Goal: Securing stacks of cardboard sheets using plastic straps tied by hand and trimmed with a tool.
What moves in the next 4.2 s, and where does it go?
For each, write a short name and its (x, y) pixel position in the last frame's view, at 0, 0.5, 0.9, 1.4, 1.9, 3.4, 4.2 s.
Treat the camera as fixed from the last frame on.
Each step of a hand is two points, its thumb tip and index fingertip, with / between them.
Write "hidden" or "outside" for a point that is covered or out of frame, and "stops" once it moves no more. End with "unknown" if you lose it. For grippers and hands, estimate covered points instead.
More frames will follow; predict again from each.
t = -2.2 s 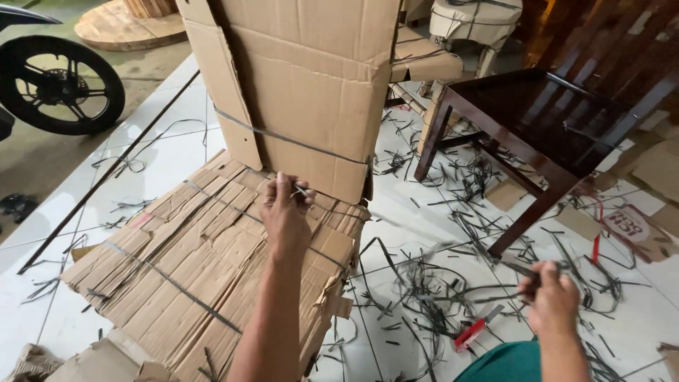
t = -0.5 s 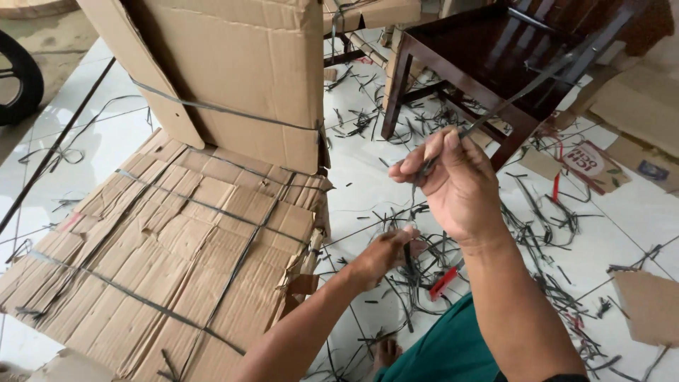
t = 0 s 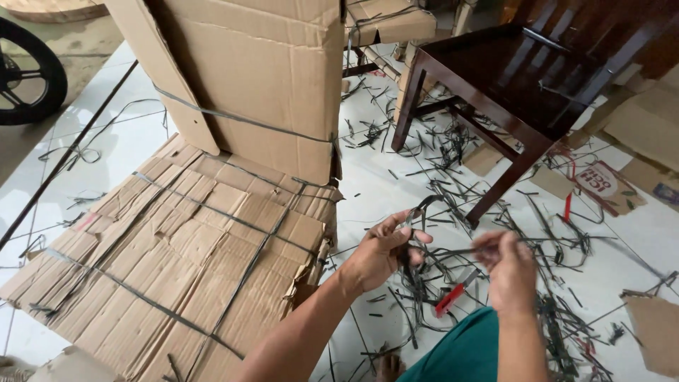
dark gray plastic strap: (437, 250) (428, 238) (426, 227) (435, 246) (427, 259) (436, 237) (452, 209)
left hand: (409, 230)/(415, 218) (416, 249)/(422, 232) (409, 242)/(417, 246) (413, 244)/(419, 246) (431, 266)/(430, 278) (404, 256)/(389, 214) (478, 292)/(459, 250)
right hand: (499, 235)/(481, 241) (442, 230)/(437, 233) (457, 215)/(444, 218) (493, 218)/(477, 219) (443, 225)/(426, 220) (559, 237)/(537, 248) (522, 177)/(506, 184)

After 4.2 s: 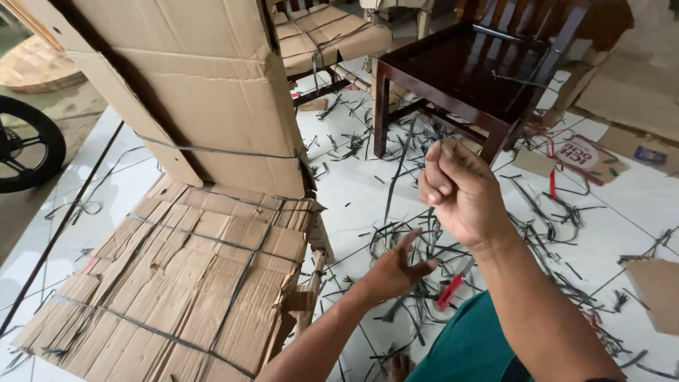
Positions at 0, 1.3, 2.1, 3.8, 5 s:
dark gray plastic strap: (393, 191) (454, 199) (392, 263) (450, 266) (305, 205)
left hand: (440, 265)/(424, 231) (404, 260)/(411, 279) (373, 245)/(383, 259) (395, 312)/(378, 296) (155, 206)/(179, 209)
right hand: (445, 152)/(432, 160) (457, 158)/(468, 146) (406, 257)/(405, 271) (456, 198)/(433, 203) (439, 207)/(425, 208)

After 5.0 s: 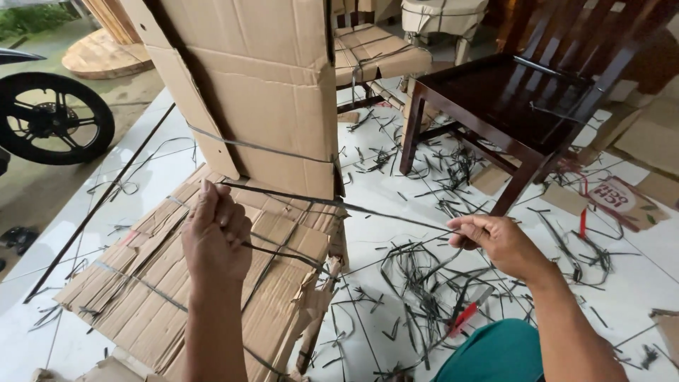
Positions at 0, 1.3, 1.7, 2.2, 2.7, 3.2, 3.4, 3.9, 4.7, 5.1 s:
dark gray plastic strap: (337, 204) (290, 195) (264, 130) outside outside outside outside outside (202, 123) (231, 165)
left hand: (205, 185)/(226, 190) (276, 177)/(291, 176) (239, 123)/(251, 127) outside outside outside outside (165, 31)/(178, 41) (204, 97)/(217, 102) (220, 109)/(231, 119)
right hand: (465, 224)/(451, 224) (294, 208)/(282, 215) (283, 143)/(274, 160) outside/(300, 14) outside outside outside (366, 57)/(361, 69) (289, 122)/(275, 131) (308, 179)/(310, 174)

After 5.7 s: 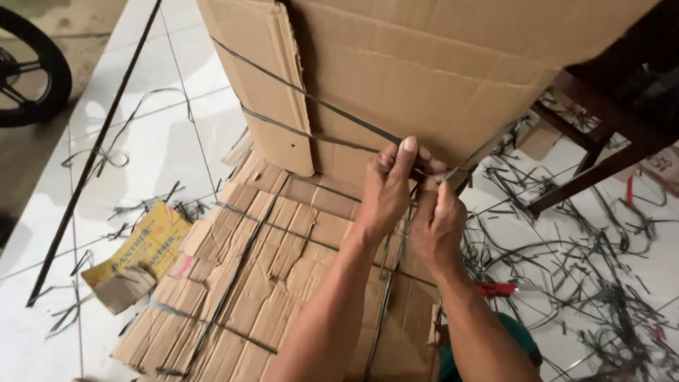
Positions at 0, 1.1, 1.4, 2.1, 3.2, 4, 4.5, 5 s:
dark gray plastic strap: (355, 120) (411, 143) (406, 126) (415, 115) (399, 109) (410, 112) (403, 95) (414, 104)
left hand: (412, 138)/(433, 158) (386, 126)/(404, 139) (434, 162)/(430, 177) (430, 188)/(430, 173) (485, 130)/(483, 152) (498, 133)/(491, 144) (461, 125)/(455, 135) (505, 89)/(508, 137)
right hand: (432, 184)/(422, 188) (511, 162)/(474, 142) (545, 157)/(504, 151) (515, 113)/(488, 111) (503, 138)/(484, 166) (523, 130)/(516, 114) (535, 100)/(521, 116) (570, 77)/(547, 101)

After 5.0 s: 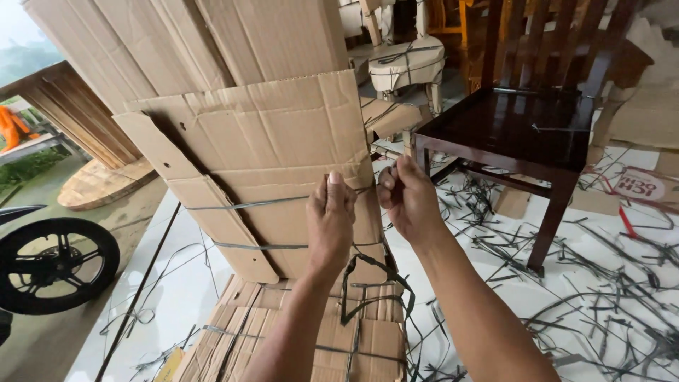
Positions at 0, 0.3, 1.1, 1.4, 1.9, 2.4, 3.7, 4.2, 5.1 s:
left hand: (332, 175)/(350, 201) (322, 184)/(336, 207) (425, 182)/(423, 178) (423, 174)/(421, 168) (377, 194)/(380, 184) (374, 196)/(379, 195) (341, 208)/(340, 208) (366, 204)/(370, 220) (353, 203)/(359, 216)
right hand: (402, 154)/(397, 172) (393, 149)/(393, 165) (407, 167)/(388, 173) (403, 163)/(386, 169) (402, 159)/(397, 175) (413, 155)/(407, 174) (400, 166)/(399, 186) (387, 179)/(382, 202) (364, 209)/(371, 213)

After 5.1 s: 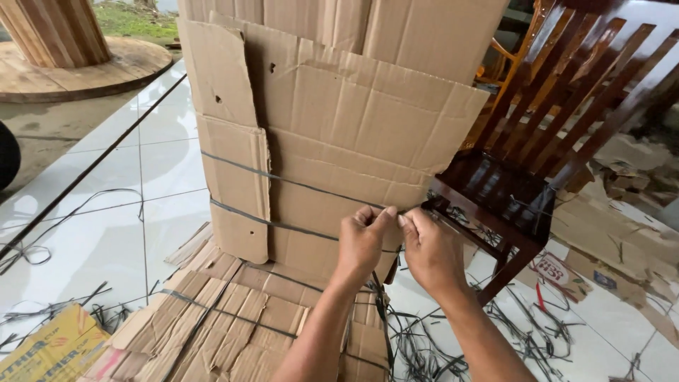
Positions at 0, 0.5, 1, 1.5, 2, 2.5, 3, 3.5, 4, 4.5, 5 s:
dark gray plastic strap: (318, 190) (323, 188) (336, 182) (337, 179) (341, 178) (339, 179) (333, 178) (341, 181) (339, 182) (339, 181) (349, 181)
left hand: (392, 209)/(391, 223) (373, 206)/(378, 215) (440, 225)/(446, 230) (454, 219)/(448, 212) (424, 207)/(439, 199) (416, 201)/(417, 203) (416, 198)/(416, 198) (422, 195)/(418, 198) (429, 205)/(430, 207) (420, 199)/(426, 199) (427, 215)/(426, 208)
right hand: (405, 219)/(404, 225) (409, 206)/(414, 212) (418, 203)/(422, 216) (408, 210)/(413, 204) (433, 194)/(427, 199) (446, 199)/(441, 206) (454, 239)/(440, 231) (440, 211)/(435, 212) (439, 196)/(439, 199) (434, 204)/(430, 198) (432, 207)/(421, 206)

